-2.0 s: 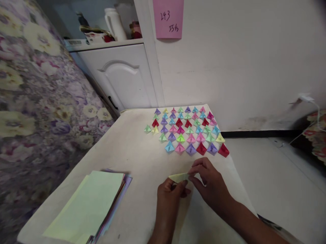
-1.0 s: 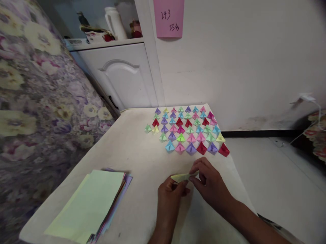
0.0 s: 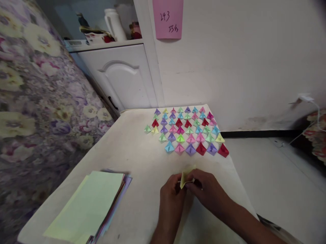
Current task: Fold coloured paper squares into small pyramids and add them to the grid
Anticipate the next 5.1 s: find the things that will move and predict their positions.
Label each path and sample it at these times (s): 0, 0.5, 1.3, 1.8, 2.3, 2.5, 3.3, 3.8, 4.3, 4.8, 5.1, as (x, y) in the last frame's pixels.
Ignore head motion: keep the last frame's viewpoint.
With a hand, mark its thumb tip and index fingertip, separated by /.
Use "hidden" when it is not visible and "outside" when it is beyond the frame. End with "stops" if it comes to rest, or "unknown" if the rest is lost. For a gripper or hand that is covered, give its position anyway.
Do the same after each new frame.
left hand: (187, 184)/(189, 175) (189, 183)/(190, 173) (184, 177)/(185, 177) (185, 179)/(186, 174) (185, 178)/(184, 184) (184, 178)/(184, 184) (188, 178)/(188, 183) (192, 183)/(194, 187) (190, 181)/(192, 186) (187, 180)/(189, 183) (189, 182)/(192, 182)
right hand: (190, 185)/(188, 186) (193, 180)/(196, 185) (192, 183)/(194, 190) (190, 182)/(190, 187) (188, 183)/(190, 189) (189, 183)/(187, 182) (186, 179)/(187, 181) (189, 174)/(190, 179) (189, 175)/(190, 180) (191, 175)/(191, 170) (189, 178)/(190, 176)

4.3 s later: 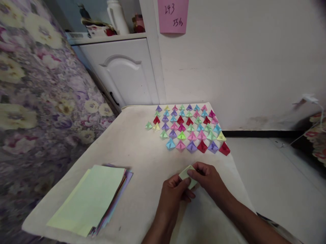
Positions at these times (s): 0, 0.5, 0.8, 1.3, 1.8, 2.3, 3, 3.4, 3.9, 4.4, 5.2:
pale yellow folded paper: (188, 176) (185, 175) (186, 176) (184, 176) (181, 176) (180, 176) (183, 172) (183, 173) (184, 174) (189, 178) (188, 180)
left hand: (191, 177)/(192, 182) (188, 176)/(190, 179) (190, 178)/(192, 179) (188, 178)/(190, 181) (185, 181)/(188, 183) (176, 175)/(183, 178) (184, 174)/(187, 177) (186, 176)/(187, 177) (188, 176)/(187, 181) (191, 180)/(191, 181) (189, 179)/(187, 177)
right hand: (189, 172)/(191, 176) (192, 172)/(192, 166) (190, 174)/(191, 172) (190, 178)/(187, 179) (192, 181)/(184, 183) (193, 184)/(180, 180) (187, 174)/(191, 178) (184, 179)/(189, 179) (187, 176)/(192, 179) (190, 171)/(192, 175) (187, 174)/(189, 176)

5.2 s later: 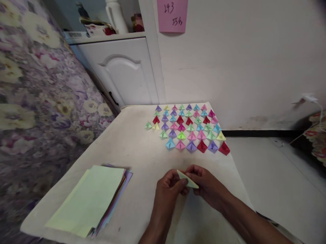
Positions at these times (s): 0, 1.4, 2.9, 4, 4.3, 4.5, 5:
pale yellow folded paper: (187, 180) (185, 178) (183, 176) (184, 173) stops
left hand: (189, 179)/(187, 176) (183, 177)/(184, 176) (183, 177)/(186, 179) (182, 175)/(182, 173) (184, 177)/(181, 176) (184, 176)/(182, 175) (188, 177)/(188, 179)
right hand: (187, 174)/(189, 176) (187, 174)/(187, 177) (191, 175)/(190, 178) (188, 178)/(188, 182) (189, 178)/(186, 179) (189, 179)/(187, 165) (189, 174)/(189, 171)

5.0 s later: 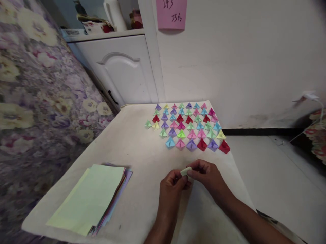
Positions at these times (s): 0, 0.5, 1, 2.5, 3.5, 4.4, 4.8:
left hand: (188, 176)/(188, 177) (193, 178)/(193, 184) (192, 174)/(196, 182) (189, 175)/(189, 180) (186, 176)/(188, 179) (182, 171)/(182, 178) (185, 173)/(188, 180)
right hand: (189, 172)/(189, 170) (192, 172)/(191, 171) (194, 170)/(193, 169) (191, 173)/(191, 168) (191, 178)/(188, 182) (190, 173)/(187, 167) (185, 176)/(185, 172)

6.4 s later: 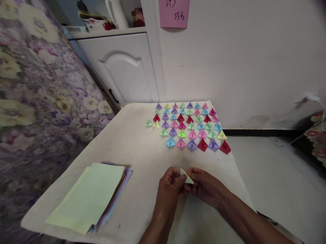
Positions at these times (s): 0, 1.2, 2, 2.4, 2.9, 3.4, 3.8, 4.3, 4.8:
left hand: (188, 174)/(184, 178) (183, 172)/(182, 179) (186, 178)/(186, 171) (183, 177)/(183, 178) (181, 175)/(181, 177) (178, 173)/(178, 177) (178, 176)/(179, 177) (176, 179)/(179, 178) (176, 180)/(178, 178)
right hand: (187, 172)/(191, 177) (184, 181)/(188, 183) (186, 175)/(187, 175) (190, 170)/(190, 170) (190, 172)/(192, 171) (188, 175)/(188, 175) (187, 178)/(186, 180) (187, 180)/(183, 180) (188, 181)/(184, 183)

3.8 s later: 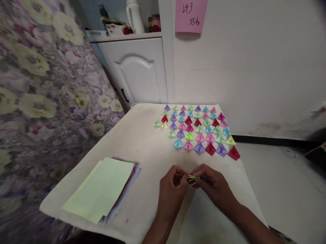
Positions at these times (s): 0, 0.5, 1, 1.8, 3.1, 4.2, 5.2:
left hand: (187, 177)/(188, 177) (184, 179)/(187, 179) (185, 180)/(187, 179) (180, 173)/(183, 174) (180, 181)/(189, 179) (190, 184)/(190, 182) (182, 186)/(189, 186)

